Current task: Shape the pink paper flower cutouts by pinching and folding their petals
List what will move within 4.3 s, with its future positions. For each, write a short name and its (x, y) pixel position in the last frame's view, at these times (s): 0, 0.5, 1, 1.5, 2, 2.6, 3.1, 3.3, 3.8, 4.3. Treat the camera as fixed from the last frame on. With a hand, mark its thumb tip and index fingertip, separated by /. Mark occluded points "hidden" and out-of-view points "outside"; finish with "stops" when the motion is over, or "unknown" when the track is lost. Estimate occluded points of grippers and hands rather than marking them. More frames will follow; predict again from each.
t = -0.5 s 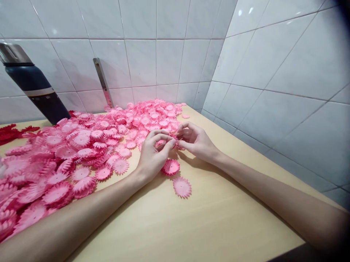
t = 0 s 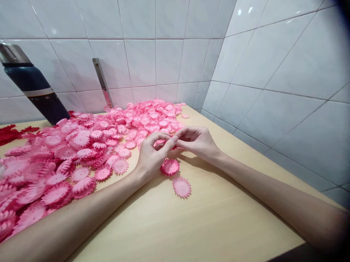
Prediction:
deep pink paper flower cutout: (174, 142) (174, 141) (173, 138) (214, 138) (215, 150) hidden hidden hidden hidden hidden
light pink paper flower cutout: hidden hidden hidden (163, 136) (165, 128) (166, 133) (167, 134) (168, 135) (156, 135) (164, 135)
left hand: (178, 140)/(176, 143) (172, 137)/(164, 143) (170, 136)/(161, 143) (169, 135)/(161, 134) (163, 130)/(161, 129) (163, 132)/(161, 132) (167, 134)/(165, 131) (169, 135)/(167, 131) (156, 131)/(154, 133) (162, 133)/(160, 131)
right hand: (173, 143)/(175, 140) (172, 141)/(172, 141) (172, 139)/(174, 143) (215, 138)/(214, 139) (165, 137)/(165, 135) (164, 134)/(167, 127) (163, 133)/(165, 131) (162, 132)/(164, 130) (166, 136)/(161, 126) (165, 139)/(161, 128)

